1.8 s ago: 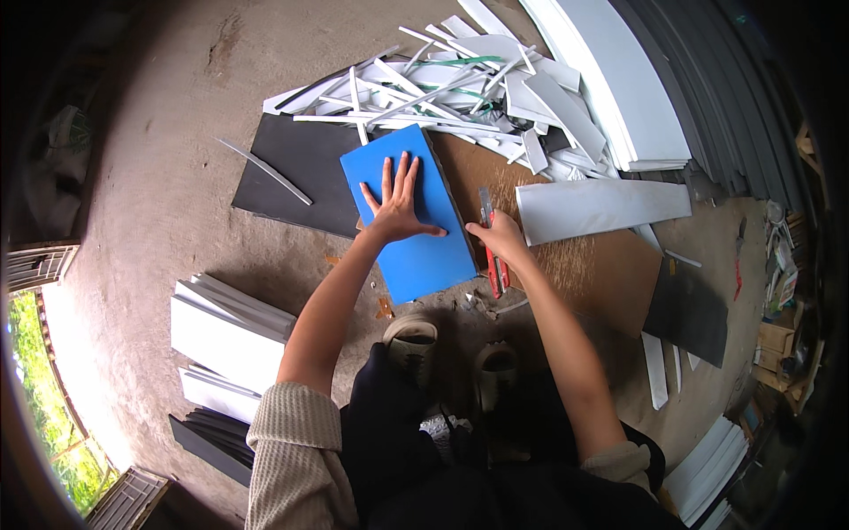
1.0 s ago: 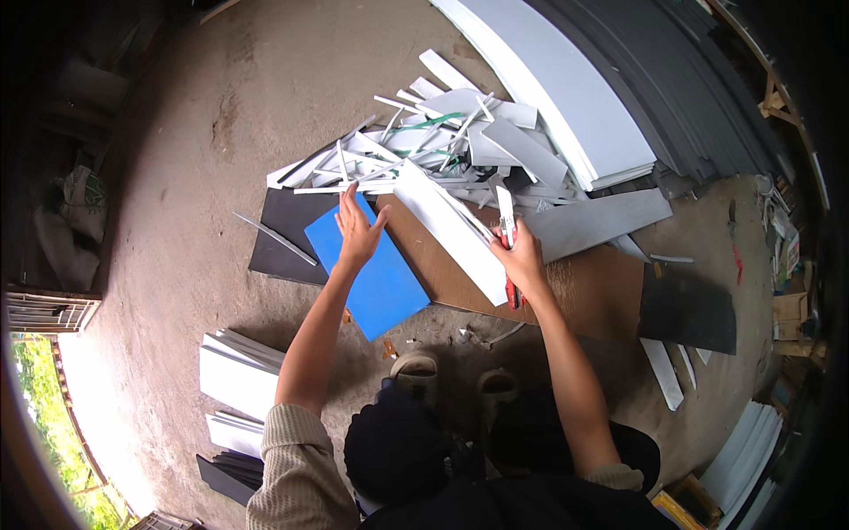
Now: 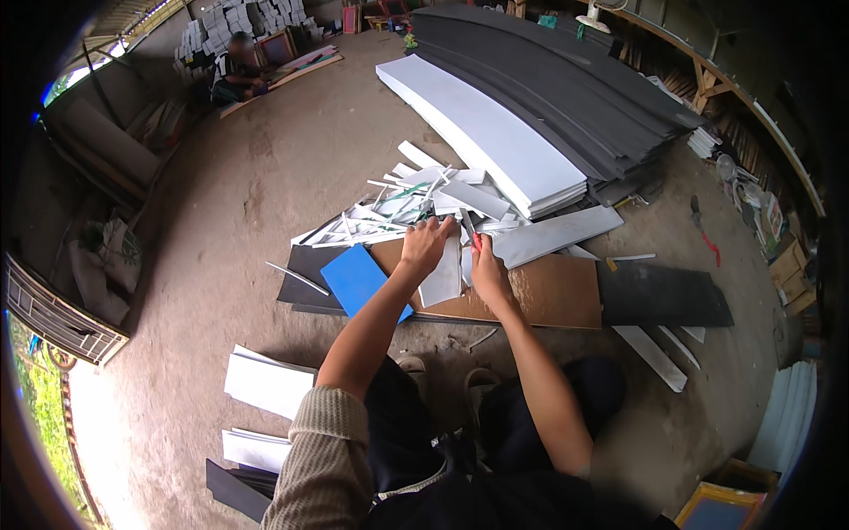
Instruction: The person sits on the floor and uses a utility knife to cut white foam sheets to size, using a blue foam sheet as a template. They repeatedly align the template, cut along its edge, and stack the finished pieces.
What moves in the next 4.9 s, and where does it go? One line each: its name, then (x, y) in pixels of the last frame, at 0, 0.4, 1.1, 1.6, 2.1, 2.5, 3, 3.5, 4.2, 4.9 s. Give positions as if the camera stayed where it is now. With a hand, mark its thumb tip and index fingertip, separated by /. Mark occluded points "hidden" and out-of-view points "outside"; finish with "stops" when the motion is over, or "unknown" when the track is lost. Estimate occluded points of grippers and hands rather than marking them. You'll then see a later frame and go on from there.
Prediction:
red utility knife: (476, 241) (472, 251) (465, 244) (465, 289) (466, 301) (466, 309) (468, 320) (484, 294) (453, 303) (461, 302)
short white foam sheet: (442, 268) (443, 272) (445, 275) (446, 279) (447, 275) (450, 273) (441, 276) (415, 242) (372, 227) (456, 189)
left hand: (440, 237)/(445, 222) (446, 233)/(446, 219) (443, 243)/(447, 223) (458, 250)/(453, 229) (467, 248)/(456, 241) (465, 247)/(458, 242) (446, 238)/(444, 233) (370, 231)/(345, 239) (347, 247)/(343, 243) (419, 219)/(414, 216)
right hand: (473, 248)/(480, 242) (474, 262)/(480, 258) (469, 258)/(474, 255) (466, 292)/(472, 295) (468, 313)/(472, 313) (465, 318)/(470, 321) (471, 335)/(475, 331) (489, 306)/(492, 296) (463, 311)/(464, 296) (482, 210)/(488, 188)

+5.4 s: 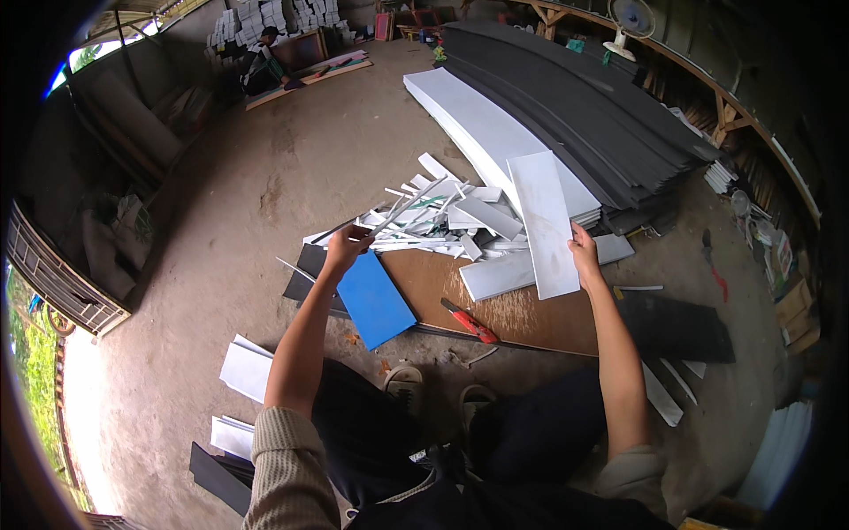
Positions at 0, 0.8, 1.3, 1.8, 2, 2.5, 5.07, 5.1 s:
blue foam template sheet: (375, 301) (375, 301) (375, 301) (375, 301) (375, 301) (375, 301) (353, 295) (346, 281)
red utility knife: (470, 322) (470, 322) (470, 322) (470, 322) (470, 322) (470, 322) (453, 283) (458, 284)
short white foam sheet: (544, 224) (472, 227) (281, 297) (239, 431) (251, 447) (242, 445) (250, 434) (250, 434)
long white foam sheet: (520, 270) (520, 270) (520, 270) (520, 270) (520, 270) (520, 270) (465, 283) (473, 284)
thin white foam offcut: (403, 208) (398, 238) stops
left hand: (375, 240)/(369, 236) (456, 262)/(444, 244) (304, 327)/(283, 323) (274, 447)/(267, 455) (289, 459)/(283, 468) (284, 443)/(274, 461) (337, 316)/(331, 317) (326, 308)/(320, 307)
right hand: (568, 244)/(568, 224) (493, 240)/(495, 227) (326, 317)/(325, 311) (273, 430)/(269, 422) (289, 443)/(281, 432) (287, 432)/(275, 430) (449, 285)/(456, 276) (451, 285)/(457, 276)

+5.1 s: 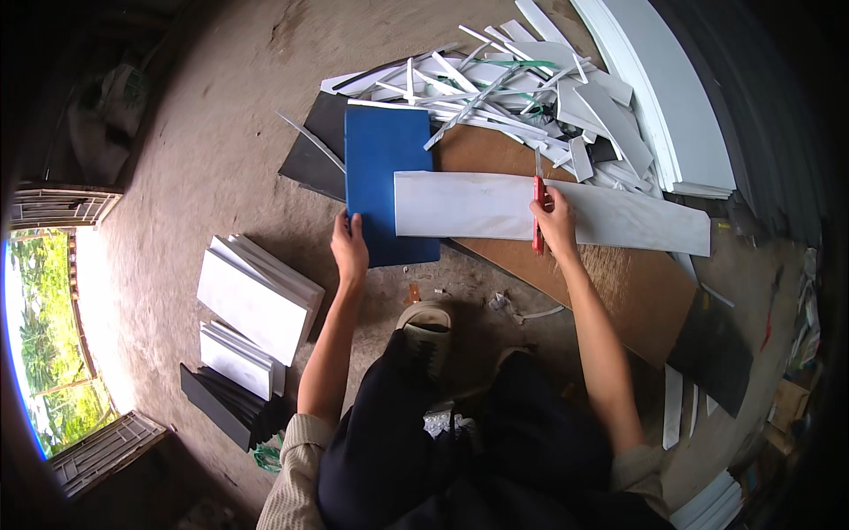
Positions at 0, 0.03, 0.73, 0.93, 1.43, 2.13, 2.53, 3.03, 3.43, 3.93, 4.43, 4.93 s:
blue foam template sheet: (383, 184) (374, 165) (485, 206) (483, 204) (479, 197) stops
red utility knife: (539, 203) (545, 206) (607, 225) (606, 218) stops
long white foam sheet: (557, 212) (566, 217) (585, 219) (582, 217) (640, 223) stops
left hand: (354, 215)/(347, 211) (338, 206)/(330, 200) (447, 163)/(447, 151) (411, 167)/(407, 151) (406, 203)/(405, 184) (413, 205)/(406, 173) (411, 205)/(405, 182) (403, 206)/(398, 182) (403, 205)/(397, 184) (405, 203)/(399, 204) (405, 205)/(398, 209) (401, 203)/(398, 198)
right hand: (532, 202)/(543, 189) (533, 201)/(545, 189) (603, 232)/(617, 219) (592, 218)/(607, 203) (561, 213)/(574, 198) (561, 211)/(572, 196) (560, 211)/(571, 196) (560, 211)/(567, 200) stops

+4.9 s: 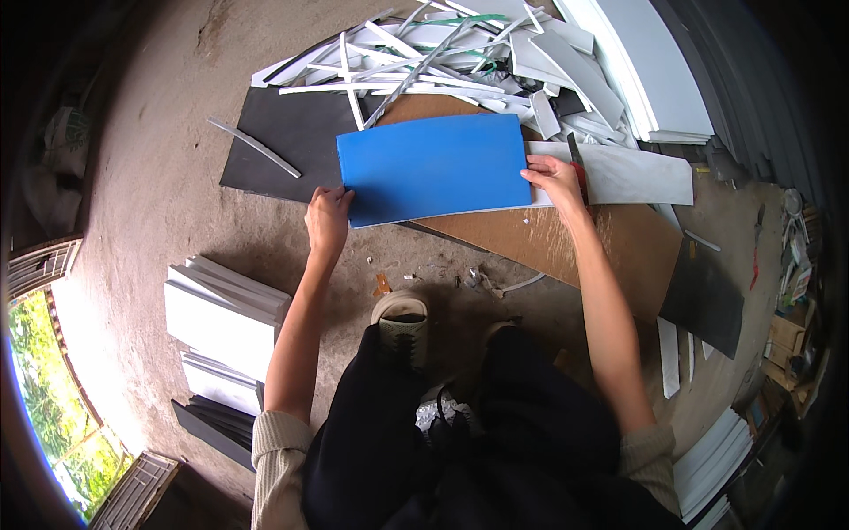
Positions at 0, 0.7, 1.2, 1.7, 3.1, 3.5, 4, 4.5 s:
red utility knife: (580, 172) (578, 175) (552, 176) (531, 156) (531, 154) (532, 179) (560, 231) (579, 175)
left hand: (349, 192)/(344, 187) (404, 183)/(388, 134) (505, 205)/(497, 151) unknown
right hand: (524, 173)/(527, 160) (561, 183)/(581, 170) (540, 179)/(551, 172) (520, 171)/(525, 163) (524, 163)/(528, 162) (523, 191)/(527, 189) (551, 234)/(554, 233) (567, 186)/(579, 184)

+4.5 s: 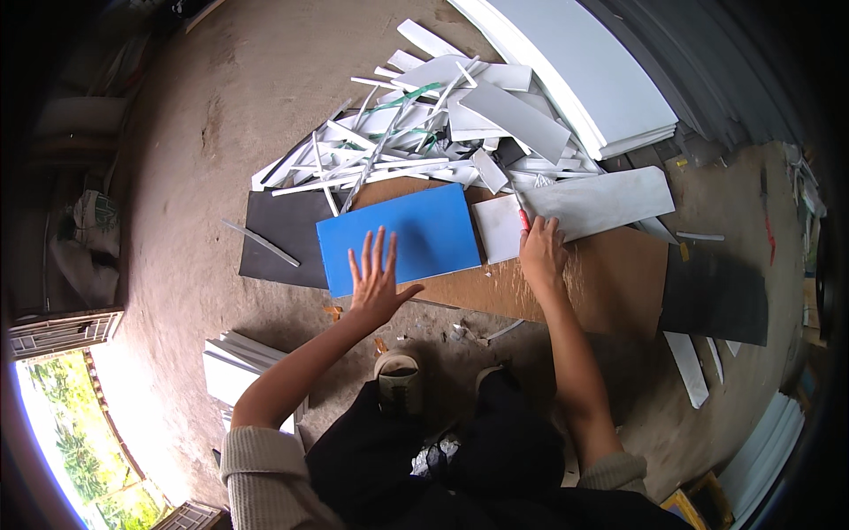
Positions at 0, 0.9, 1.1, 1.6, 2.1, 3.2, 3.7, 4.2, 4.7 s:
blue foam template sheet: (399, 238) (409, 290) (427, 289) (463, 306) (434, 301) (403, 274) (378, 303) (397, 269) (390, 263)
short white foam sheet: hidden (400, 236) (400, 237) (422, 266) (397, 248) (392, 229) (366, 267) (436, 237) (435, 247)
left hand: (419, 287)/(390, 235) (334, 294)/(327, 293) (340, 252)/(329, 237) (359, 273)/(354, 261) (321, 266)/(320, 255) (344, 283)/(325, 265) (323, 295)/(306, 260) (374, 289)/(341, 267) (374, 280)/(347, 260)
right hand: (524, 230)/(536, 224) (486, 271)/(495, 251) (498, 262)/(500, 242) (544, 282)/(545, 259) (509, 278)/(510, 257) (472, 249)/(487, 227) (435, 286)/(437, 234) (437, 260)/(439, 258) (440, 243)/(444, 236)

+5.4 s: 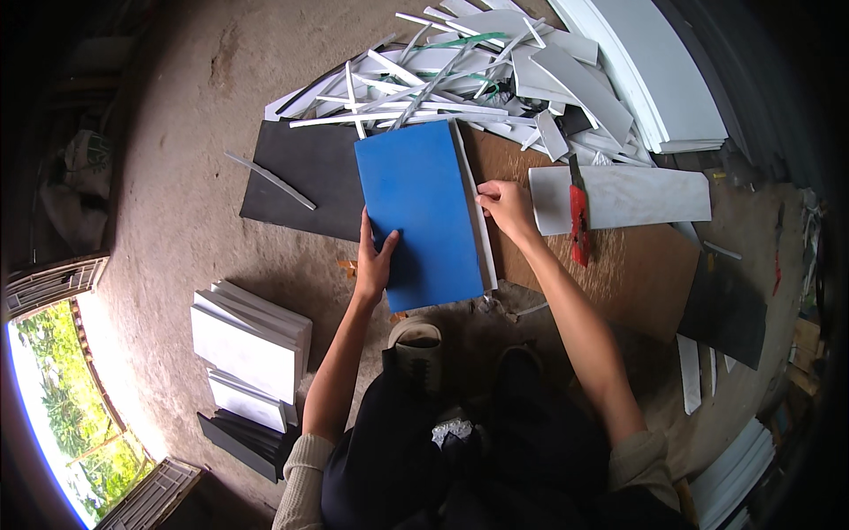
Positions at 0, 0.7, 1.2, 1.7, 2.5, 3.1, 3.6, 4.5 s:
red utility knife: (578, 211) (578, 211) (578, 211) (578, 211) (578, 211) (578, 211) (572, 190) (471, 178)
left hand: (395, 232)/(370, 207) (396, 231)/(370, 209) (395, 233)/(369, 212) (398, 232)/(368, 210) (400, 232)/(370, 209) (411, 238)/(382, 194) (450, 253)/(436, 168) (458, 253)/(442, 167)
right hand: (478, 197)/(479, 189) (474, 197)/(475, 191) (473, 197)/(474, 191) (473, 197)/(475, 191) (473, 196)/(475, 191) (460, 205)/(476, 192) (541, 198)/(558, 182) (456, 147)/(467, 145)

